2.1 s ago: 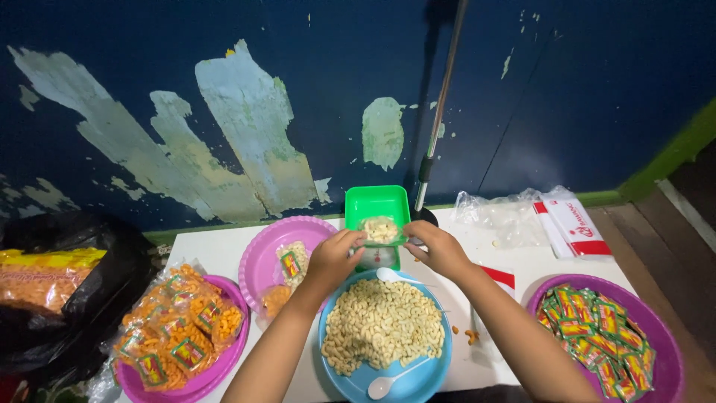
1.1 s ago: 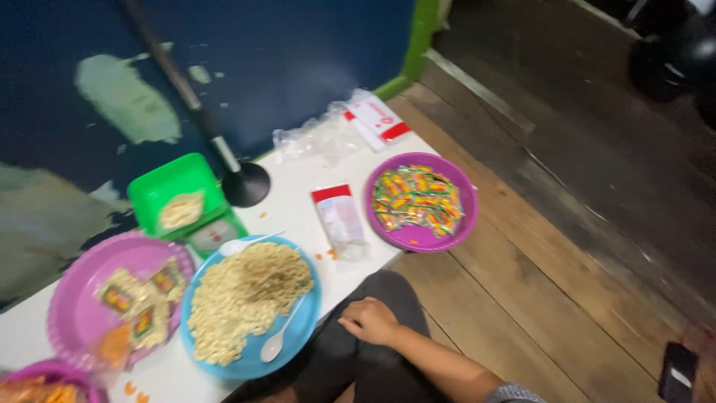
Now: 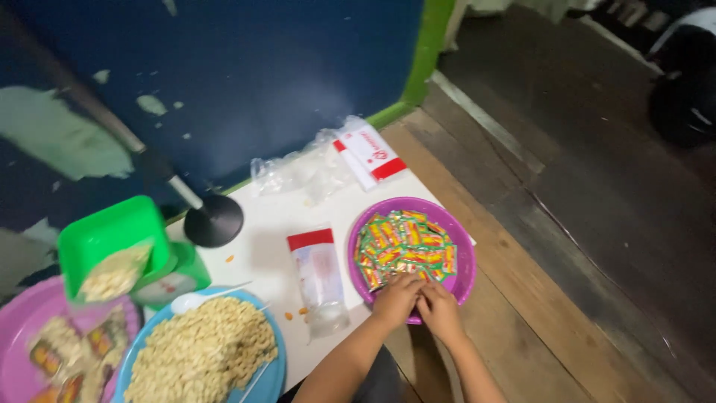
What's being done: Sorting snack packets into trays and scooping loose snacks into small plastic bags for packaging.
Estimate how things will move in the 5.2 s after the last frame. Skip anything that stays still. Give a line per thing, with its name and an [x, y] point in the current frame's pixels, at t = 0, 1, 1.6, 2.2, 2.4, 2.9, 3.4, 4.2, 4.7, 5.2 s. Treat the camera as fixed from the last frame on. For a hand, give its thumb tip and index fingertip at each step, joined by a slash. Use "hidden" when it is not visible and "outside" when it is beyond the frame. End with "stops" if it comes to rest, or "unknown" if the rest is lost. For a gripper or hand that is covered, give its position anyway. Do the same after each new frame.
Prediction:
small clear bag filled with pale snacks: [114, 274] [114, 274] [121, 273] [127, 272] [119, 263] outside outside outside outside outside
left hand: [416, 297]/[425, 281] [136, 329]/[135, 327] [124, 280]/[125, 250] [132, 276]/[126, 244] [115, 271]/[104, 243] outside outside outside outside outside
right hand: [422, 298]/[416, 287] [226, 330]/[209, 327] [142, 275]/[130, 281] [118, 255]/[119, 253] [123, 245]/[125, 241] outside outside outside outside outside

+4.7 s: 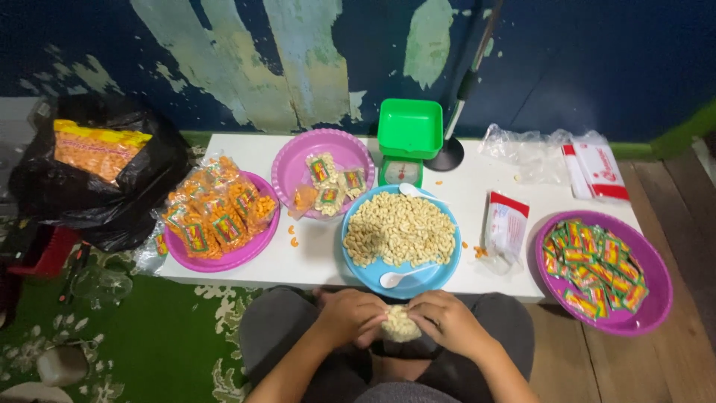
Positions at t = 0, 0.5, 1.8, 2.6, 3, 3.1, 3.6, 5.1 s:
small clear bag filled with pale snacks: [399, 324] [369, 256] [352, 180] stops
small clear plastic bag: hidden hidden hidden [501, 249] [499, 260] [497, 262] [439, 286] [394, 324]
left hand: [387, 317]/[382, 315] [356, 256]/[350, 257] [391, 298]/[389, 299] [403, 310]/[404, 308] [429, 297]/[431, 294] [437, 293]/[439, 289] [434, 296]/[430, 289] [398, 330]/[393, 314]
right hand: [410, 320]/[405, 316] [384, 248]/[391, 249] [504, 284]/[505, 280] [503, 254]/[513, 248] [496, 265]/[506, 268] [494, 268]/[503, 276] [453, 287]/[454, 286] [395, 327]/[385, 318]

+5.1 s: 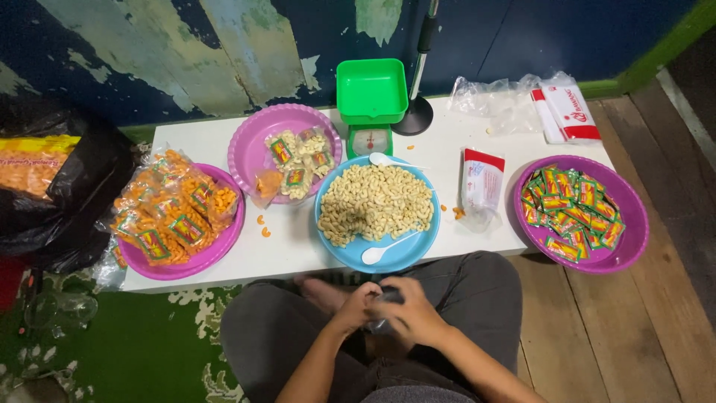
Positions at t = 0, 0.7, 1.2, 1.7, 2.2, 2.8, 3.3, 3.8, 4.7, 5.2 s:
small clear plastic bag: [383, 308] [380, 287] [371, 288] [339, 283] [331, 278] [332, 279] [334, 276] stops
white plastic spoon: [384, 249] [384, 249] [384, 249] [384, 251] [378, 260] [376, 260] [381, 246] [366, 250] [367, 250] [366, 257]
left hand: [388, 313]/[381, 297] [374, 291]/[375, 287] [363, 286]/[363, 286] [328, 290]/[333, 288] [317, 278]/[322, 268] [326, 283]/[326, 271] [326, 282]/[326, 268] [326, 284]/[327, 268] [326, 283]/[328, 267] [332, 285]/[330, 267]
right hand: [385, 312]/[372, 305] [389, 285]/[381, 272] [378, 285]/[379, 287] [406, 260]/[398, 252] [393, 248]/[401, 250] [390, 251]/[396, 256] [398, 256]/[397, 250] [381, 255]/[380, 247] [394, 248]/[386, 247] [403, 252]/[396, 254]

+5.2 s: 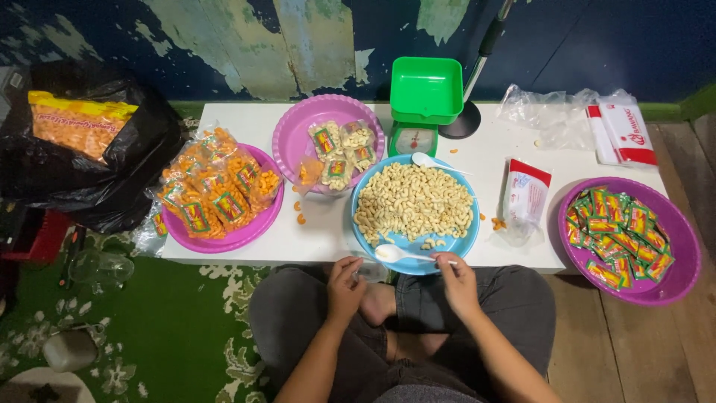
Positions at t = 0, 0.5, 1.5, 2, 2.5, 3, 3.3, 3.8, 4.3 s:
white plastic spoon: [401, 254] [416, 244] [397, 255] [419, 252] [431, 254] [416, 262] [399, 263] [440, 243] [431, 254]
right hand: [440, 254]/[432, 255] [440, 259]/[434, 256] [434, 262]/[427, 259] [446, 270]/[440, 266] [460, 268]/[454, 264] [451, 266]/[443, 264] [438, 272]/[431, 270] [465, 267]/[460, 263] [459, 272]/[454, 268]

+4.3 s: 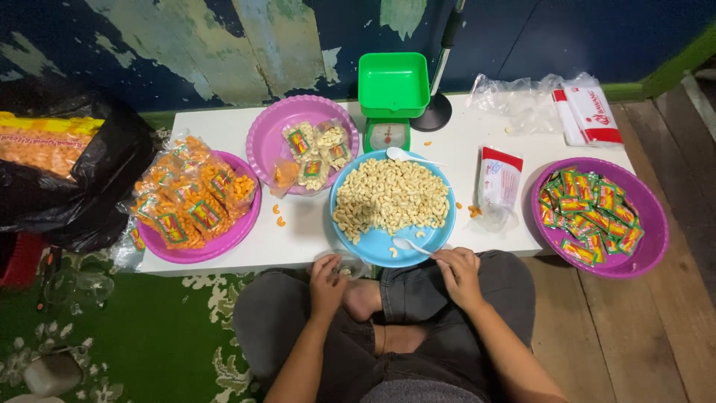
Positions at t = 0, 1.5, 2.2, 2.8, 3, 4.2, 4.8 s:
white plastic spoon: [409, 245] [435, 232] [410, 253] [386, 252] [375, 255] [383, 240] [371, 240]
right hand: [438, 260]/[433, 256] [459, 254]/[454, 250] [444, 257]/[436, 256] [426, 253]/[417, 252] [417, 256]/[408, 254] [411, 240]/[405, 239] [399, 243]/[393, 242]

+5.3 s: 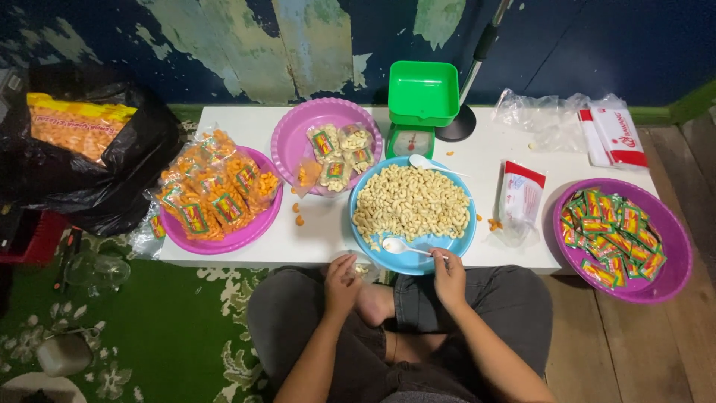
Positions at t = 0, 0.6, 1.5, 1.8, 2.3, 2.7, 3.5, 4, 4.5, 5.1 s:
white plastic spoon: [403, 247] [382, 269] [401, 244] [402, 248] [383, 271] [416, 250] [395, 252] [397, 254] [396, 258] [395, 250]
right hand: [438, 251]/[431, 249] [409, 289]/[402, 286] [432, 251]/[424, 249] [442, 260]/[432, 257] [412, 293]/[404, 288] [444, 260]/[437, 258] [427, 257]/[419, 255] [439, 260]/[430, 257] [425, 279]/[420, 273] [423, 254]/[417, 254]

